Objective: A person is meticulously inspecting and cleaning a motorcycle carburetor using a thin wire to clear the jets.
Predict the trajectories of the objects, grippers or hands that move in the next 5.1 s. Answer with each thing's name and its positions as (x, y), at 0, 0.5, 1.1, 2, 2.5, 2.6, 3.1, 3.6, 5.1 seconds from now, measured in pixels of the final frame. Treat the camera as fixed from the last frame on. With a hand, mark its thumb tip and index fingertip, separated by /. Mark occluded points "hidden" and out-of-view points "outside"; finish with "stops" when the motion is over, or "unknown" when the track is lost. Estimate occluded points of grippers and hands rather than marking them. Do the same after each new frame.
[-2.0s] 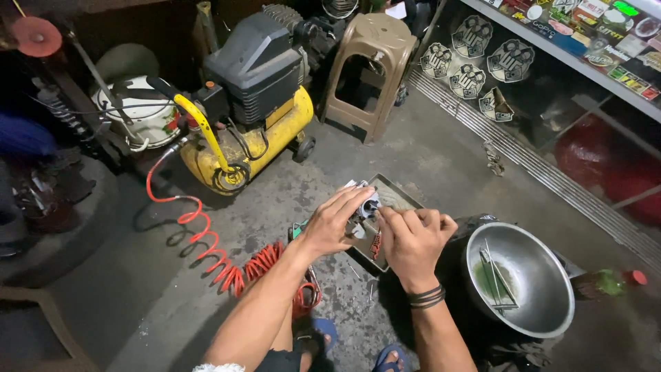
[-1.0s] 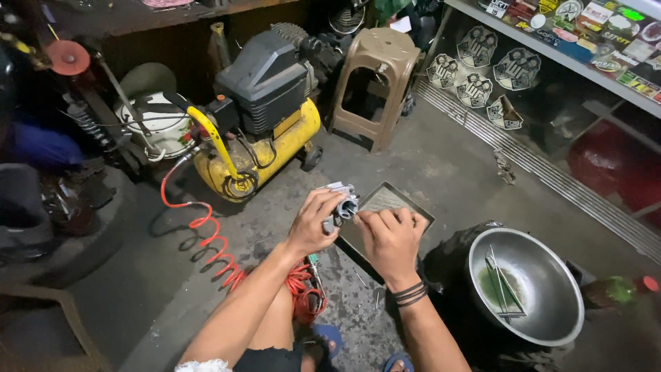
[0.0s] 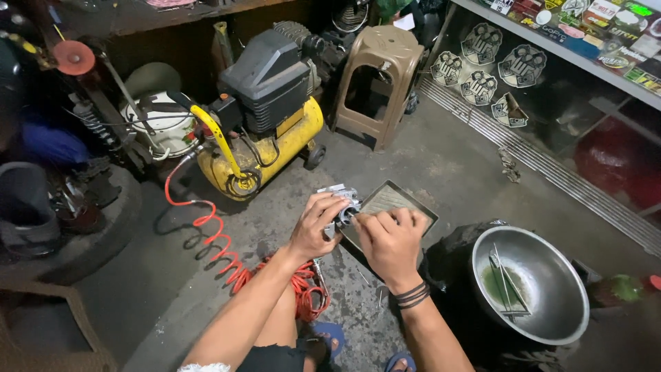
silver metal carburetor body: (343, 209) (343, 210) (343, 208) (341, 208) (341, 209) (343, 207) (365, 204) (456, 204) (480, 238)
thin white cleaning swab: (352, 216) (353, 214) hidden hidden hidden hidden (438, 199) (482, 237) (553, 277)
left hand: (343, 226)/(350, 201) (342, 225)/(347, 200) (343, 223)/(345, 199) (344, 222)/(343, 199) (344, 223)/(343, 199) (345, 222)/(344, 198) (361, 219)/(364, 190) (447, 217)/(457, 186) (471, 252)/(485, 225)
right hand: (360, 216)/(361, 218) (366, 215)/(364, 218) (351, 217)/(350, 216) (352, 213)/(348, 215) (350, 216)/(346, 215) (352, 215)/(348, 214) (455, 204)/(451, 205) (492, 247)/(492, 244) (562, 281)/(560, 277)

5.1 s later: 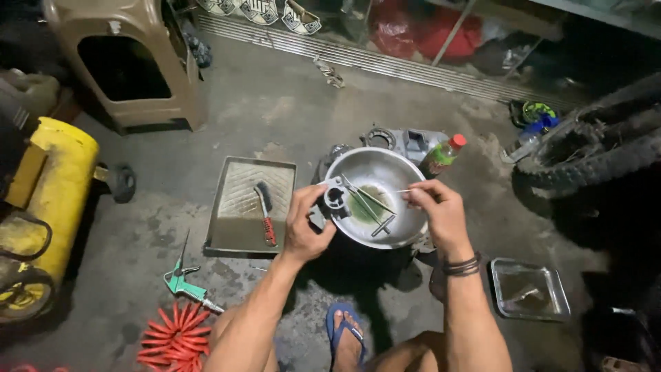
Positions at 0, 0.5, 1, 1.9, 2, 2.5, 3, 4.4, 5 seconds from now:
silver metal carburetor body: (329, 202) (316, 205) (310, 207) (306, 207) (306, 207) (311, 216) (312, 221) (281, 229) (285, 230)
thin white cleaning swab: (405, 191) (363, 204) (321, 208) (316, 208) (315, 208) hidden hidden (353, 197) (345, 196)
left hand: (330, 218)/(326, 187) (323, 220)/(303, 205) (314, 222)/(299, 208) (314, 223)/(296, 207) (310, 220)/(296, 207) (305, 228)/(303, 211) (303, 230)/(306, 213) (262, 223)/(282, 200) (260, 194)/(285, 191)
right hand: (413, 192)/(410, 187) (372, 208)/(375, 205) (326, 208)/(327, 205) (324, 208)/(323, 205) (321, 210)/(321, 208) (328, 212)/(327, 212) (328, 212)/(327, 214) (376, 193)/(373, 191) (366, 193)/(365, 189)

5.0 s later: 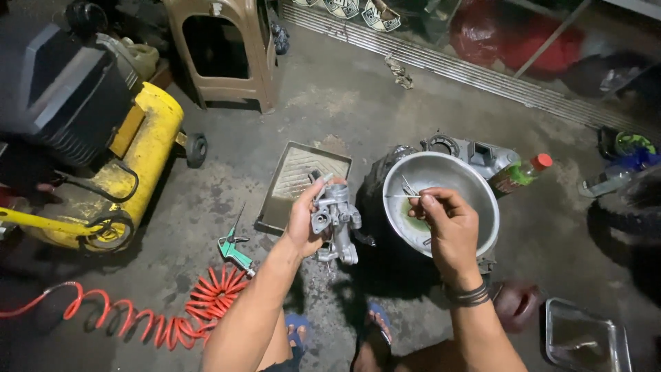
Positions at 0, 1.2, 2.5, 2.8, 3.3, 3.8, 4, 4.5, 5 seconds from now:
silver metal carburetor body: (337, 219) (350, 226) (351, 228) (352, 229) stops
thin white cleaning swab: (403, 196) (397, 200) (376, 226) (370, 227) (375, 228) (370, 224) hidden hidden hidden
left hand: (319, 180)/(342, 182) (327, 177)/(356, 203) (346, 185)/(344, 201) (346, 186)/(348, 202) (343, 187)/(353, 206) (345, 188)/(345, 202) (345, 189)/(342, 202) (348, 191)/(345, 203) (351, 189)/(344, 201)
right hand: (426, 198)/(425, 193) (418, 210)/(416, 200) (390, 228)/(390, 228) (379, 231)/(379, 231) (383, 229)/(383, 229) (377, 227)/(380, 227) stops

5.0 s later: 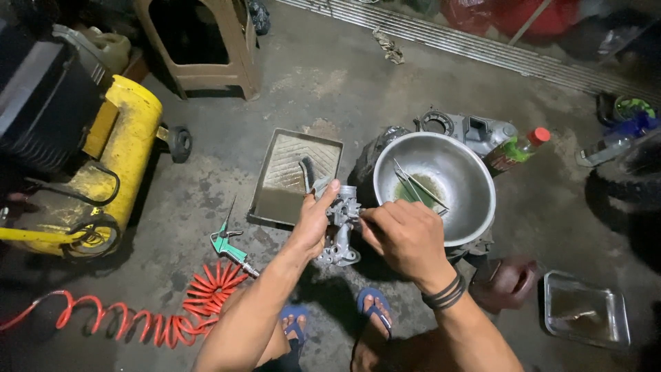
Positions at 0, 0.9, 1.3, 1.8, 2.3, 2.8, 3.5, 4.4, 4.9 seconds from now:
silver metal carburetor body: (344, 220) (344, 218) (343, 218) (344, 219) (344, 221) (344, 222) (342, 222) (329, 203) (318, 201)
thin white cleaning swab: hidden (373, 206) (372, 210) (358, 216) hidden hidden hidden (382, 190) (366, 214)
left hand: (338, 176)/(332, 188) (334, 175)/(340, 193) (335, 175)/(340, 191) (334, 177)/(337, 192) (336, 180)/(329, 192) (342, 177)/(338, 189) (344, 179)/(342, 187) (336, 189)/(313, 185) (321, 179)/(300, 185)
right hand: (363, 218)/(368, 217) (391, 208)/(390, 209) (385, 207)/(386, 212) (364, 216)/(366, 217) (362, 217)/(363, 218) (360, 220)/(364, 222) (361, 221)/(363, 220) (399, 191)/(399, 193) (382, 212)/(386, 214)

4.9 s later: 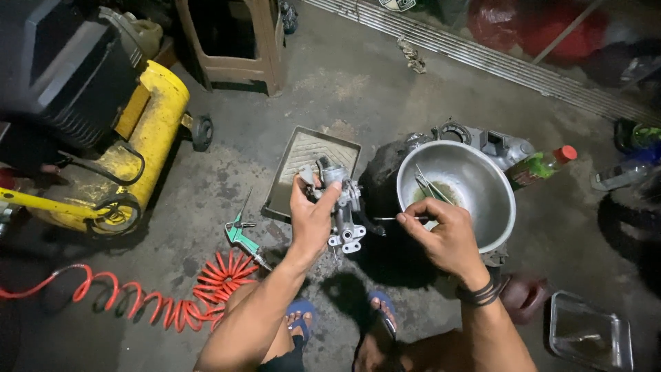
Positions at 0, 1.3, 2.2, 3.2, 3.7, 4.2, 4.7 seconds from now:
silver metal carburetor body: (341, 202) (392, 225) (317, 197) (330, 205) (272, 207) (251, 213) (258, 215)
thin white cleaning swab: (387, 218) (377, 300) (411, 207) (403, 219) (349, 217) (303, 244) (301, 265)
left hand: (346, 180)/(325, 185) (381, 228)/(378, 257) (317, 202)/(348, 167) (331, 201)/(354, 220) (270, 200)/(293, 227) (246, 206)/(275, 229) (259, 211)/(279, 230)
right hand: (403, 218)/(406, 219) (384, 303)/(395, 296) (431, 220)/(428, 212) (427, 227)/(430, 225) (373, 220)/(371, 218) (331, 239)/(324, 244) (321, 267)/(323, 267)

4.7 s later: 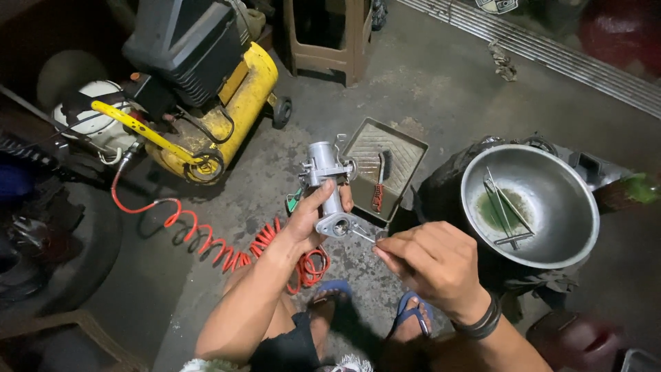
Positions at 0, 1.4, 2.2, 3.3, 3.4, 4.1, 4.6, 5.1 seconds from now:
silver metal carburetor body: (328, 186) (333, 187) (332, 189) (328, 192) (327, 192) (316, 196) (314, 197) (311, 197)
thin white cleaning swab: (364, 237) (358, 238) (355, 242) (346, 244) (346, 248) (335, 246) (335, 247) (335, 254)
left hand: (330, 182)/(344, 204) (339, 186)/(349, 207) (335, 185)/(348, 209) (324, 187)/(362, 167) (323, 188)/(361, 167) (307, 191)/(354, 161) (302, 190)/(351, 161) (294, 192)/(349, 157)
right hand: (382, 243)/(384, 243) (371, 239)/(380, 242) (367, 245)/(376, 246) (357, 253)/(364, 250) (357, 258)/(365, 257) (342, 259)/(351, 257) (342, 260)/(348, 258) (346, 265)/(353, 266)

